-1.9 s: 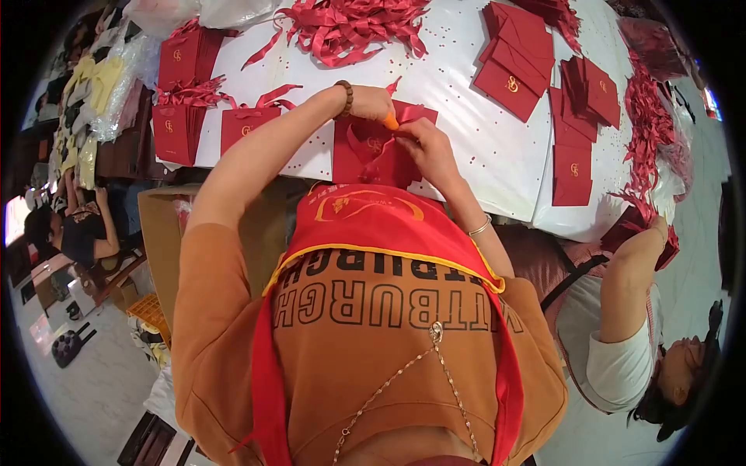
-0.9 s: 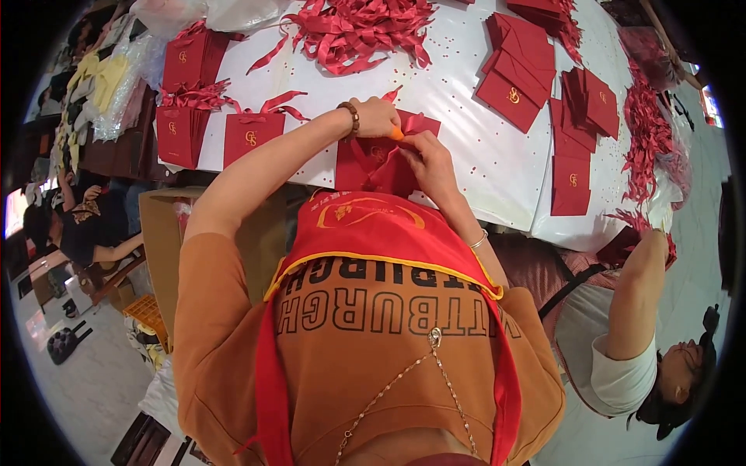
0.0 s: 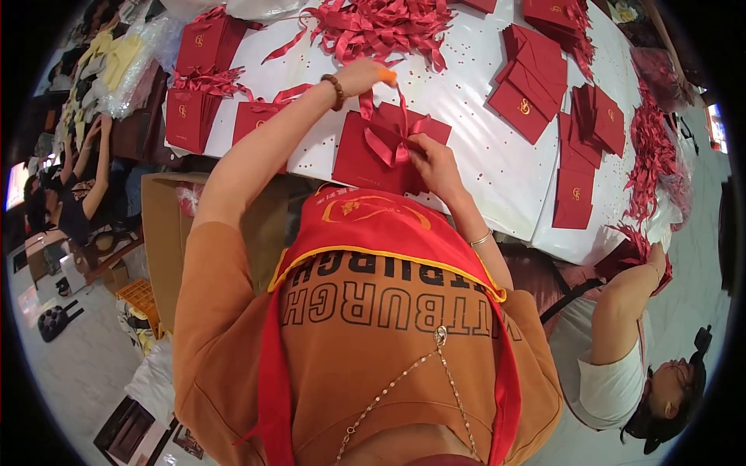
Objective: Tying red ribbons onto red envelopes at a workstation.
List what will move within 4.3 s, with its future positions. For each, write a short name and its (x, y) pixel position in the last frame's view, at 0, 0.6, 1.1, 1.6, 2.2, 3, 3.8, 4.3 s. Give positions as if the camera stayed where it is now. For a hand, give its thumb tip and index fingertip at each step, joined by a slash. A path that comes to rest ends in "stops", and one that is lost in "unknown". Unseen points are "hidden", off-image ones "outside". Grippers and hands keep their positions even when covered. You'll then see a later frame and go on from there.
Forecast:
red paper gift bag with gold logo: (379, 151) (377, 152) (377, 153) (383, 152) (268, 136) (260, 132) stops
red satin ribbon: (394, 137) (383, 145) (383, 109) (389, 116) (268, 103) (261, 106) stops
red satin ribbon: hidden hidden hidden hidden hidden (359, 73) (352, 97) (350, 100)
left hand: (389, 78)/(388, 83) (380, 108)/(389, 92) (378, 85)/(386, 73) (376, 122)/(365, 102) (243, 100)/(235, 86) (355, 108)/(361, 101) (368, 130)/(366, 125) (380, 133)/(383, 128)
right hand: (409, 155)/(409, 141) (409, 156)/(407, 141) (406, 152)/(410, 135) (408, 143)/(413, 132) (397, 136)/(397, 124) (412, 127)/(420, 109) (394, 145)/(405, 122) (394, 138)/(401, 126)

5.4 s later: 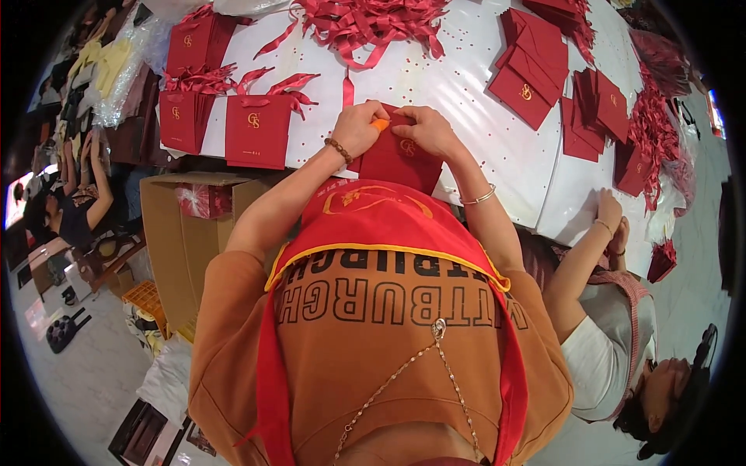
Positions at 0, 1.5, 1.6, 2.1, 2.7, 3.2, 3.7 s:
red satin ribbon: (349, 90) (374, 136) (370, 141) (364, 140) (376, 134) (397, 102) (393, 104)
left hand: (384, 121)/(385, 118) (403, 93)/(398, 95) (387, 66)/(378, 69) (351, 84)/(337, 71) (390, 112)/(392, 109) (406, 129)/(408, 123) (412, 131)/(404, 133)
right hand: (396, 131)/(395, 115) (395, 135)/(398, 126) (398, 133)/(400, 125) (399, 126)/(405, 119) (399, 131)/(407, 116) (424, 135)/(430, 124) (423, 136)/(427, 124)

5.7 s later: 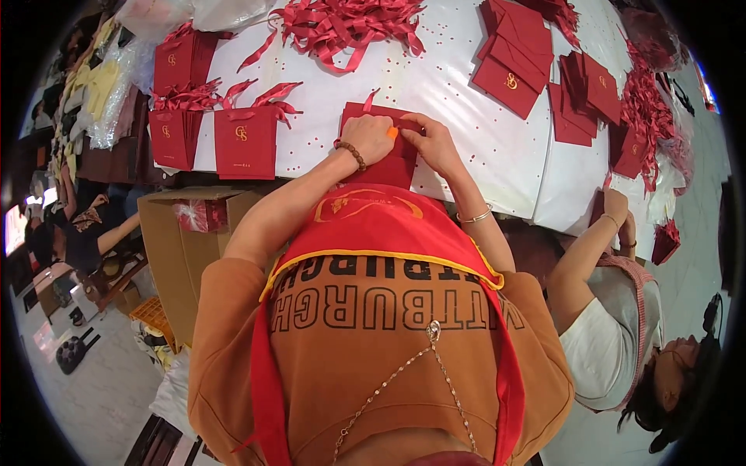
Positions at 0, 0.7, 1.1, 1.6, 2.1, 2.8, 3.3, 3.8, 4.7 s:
red paper gift bag with gold logo: (380, 150) (374, 152) (374, 150) (375, 152) (373, 150) (386, 135) (383, 134) (383, 133) (375, 140)
red satin ribbon: (369, 103) (359, 138) (355, 132) (377, 137) (369, 127) (412, 83) (421, 94) (420, 93) (374, 77)
red satin ribbon: hidden hidden hidden hidden hidden hidden (356, 56) (334, 116) (306, 115)
left hand: (392, 129)/(384, 132) (394, 112)/(384, 119) (396, 123)/(389, 126) (398, 115)/(391, 119) (402, 94)/(400, 100) (388, 107)/(397, 100) (342, 76)/(338, 71) (325, 112)/(320, 110) (355, 115)/(356, 111)
right hand: (405, 133)/(403, 119) (401, 136)/(405, 123) (400, 137)/(405, 124) (400, 137)/(400, 127) (399, 140)/(401, 130) (419, 115)/(415, 102) (384, 130)/(386, 119) (382, 138)/(383, 123) (370, 121)/(371, 106)

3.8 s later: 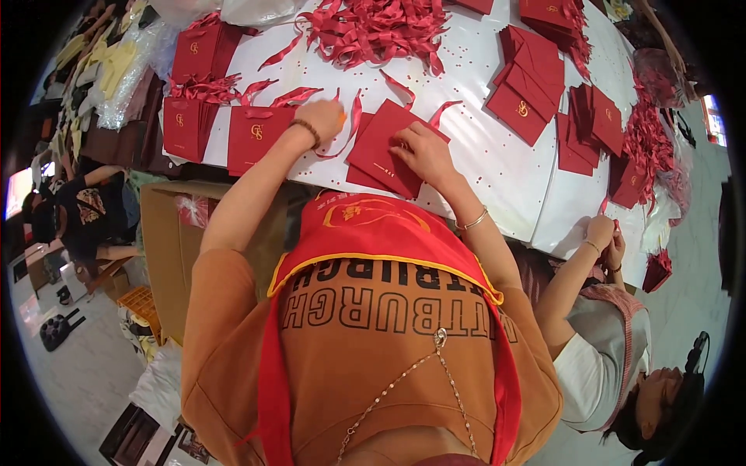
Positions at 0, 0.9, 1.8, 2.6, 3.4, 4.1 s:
red paper gift bag with gold logo: (396, 148) (388, 154) (386, 158) (383, 160) (376, 162) (377, 160)
red satin ribbon: (436, 113) (394, 93) (394, 98) (393, 101) (388, 119) (403, 109)
red satin ribbon: (350, 126) (323, 122) (318, 123) (333, 108) (355, 135) (335, 130)
left hand: (342, 122)/(336, 118) (372, 127)/(373, 123) (363, 131)/(366, 116) (358, 139)/(351, 125) (370, 104)/(369, 109) (340, 86)/(340, 88)
right hand: (395, 153)/(398, 138) (385, 135)/(387, 121) (374, 141)/(366, 125) (367, 145)/(364, 132) (372, 149)/(370, 141) (382, 147)/(386, 125)

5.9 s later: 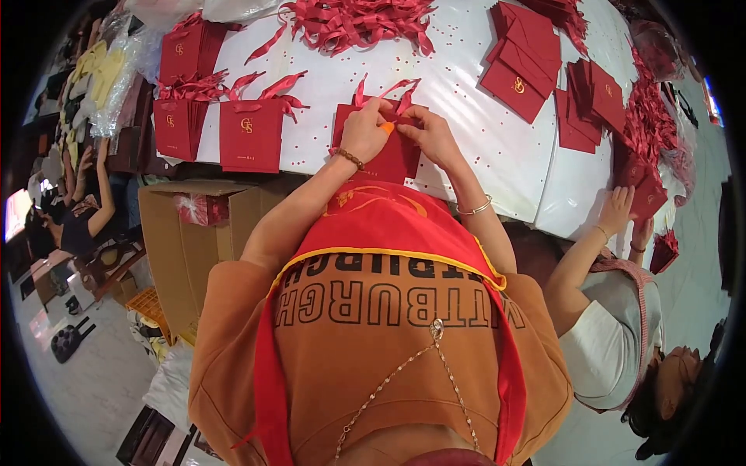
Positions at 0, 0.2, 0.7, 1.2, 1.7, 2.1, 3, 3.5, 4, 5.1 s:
red paper gift bag with gold logo: (377, 147) (376, 148) (376, 147) (376, 146) (376, 145) (368, 146) (366, 144) (359, 139) (344, 137) (248, 131)
red paper gift bag with gold logo: hidden hidden hidden hidden hidden hidden hidden hidden (394, 157) (383, 135)
red satin ribbon: (400, 87) (398, 88) (400, 87) (400, 89) (400, 88) (399, 92) (399, 99) (384, 103) hidden hidden
red satin ribbon: (394, 113) (393, 114) (393, 117) (393, 118) (388, 140) (355, 142) (376, 141) (369, 84) (344, 102) (243, 100)
left hand: (389, 123)/(386, 114) (387, 125)/(388, 114) (391, 125)/(393, 113) (387, 127)/(393, 115) (394, 126)/(393, 117) (388, 120)/(381, 120) (389, 76)/(386, 78) (357, 39)/(367, 42) (332, 106)/(321, 89) (352, 84)/(356, 79)
right hand: (401, 128)/(401, 121) (401, 128)/(401, 120) (402, 131)/(403, 118) (403, 131)/(400, 116) (403, 133)/(401, 121) (396, 137)/(398, 126) (391, 143)/(393, 131) (391, 140)/(395, 125) (372, 111)/(376, 99) (403, 131)/(401, 124)

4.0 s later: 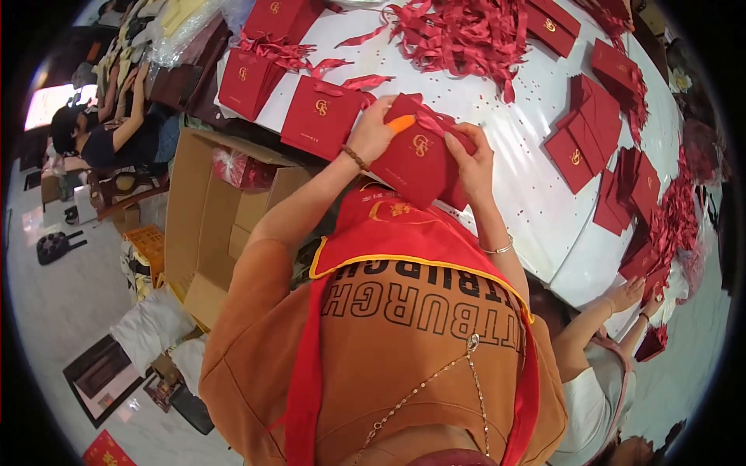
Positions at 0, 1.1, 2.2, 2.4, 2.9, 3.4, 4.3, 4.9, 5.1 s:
red paper gift bag with gold logo: (415, 151) (321, 112) stops
red paper gift bag with gold logo: (455, 186) (450, 162) (448, 162) (451, 162) (450, 162) (439, 171) (446, 175) stops
red satin ribbon: (429, 120) (329, 81) stops
red satin ribbon: hidden (451, 88) (406, 85) (422, 95) (428, 88) (424, 99) (427, 99) (424, 104) (419, 104)
left hand: (412, 118)/(404, 99) (430, 104)/(434, 100) (416, 117)/(429, 110) (415, 123)/(423, 114) (420, 112)/(418, 108) (423, 143)/(425, 140) (433, 139)/(434, 135) (435, 141)/(436, 139) (438, 145)/(438, 142)
right hand: (449, 138)/(454, 127) (465, 164)/(465, 157) (450, 162)/(450, 152) (458, 162)/(458, 152) (449, 142)/(458, 128) (437, 152)/(447, 136) (442, 152)/(444, 140) stops

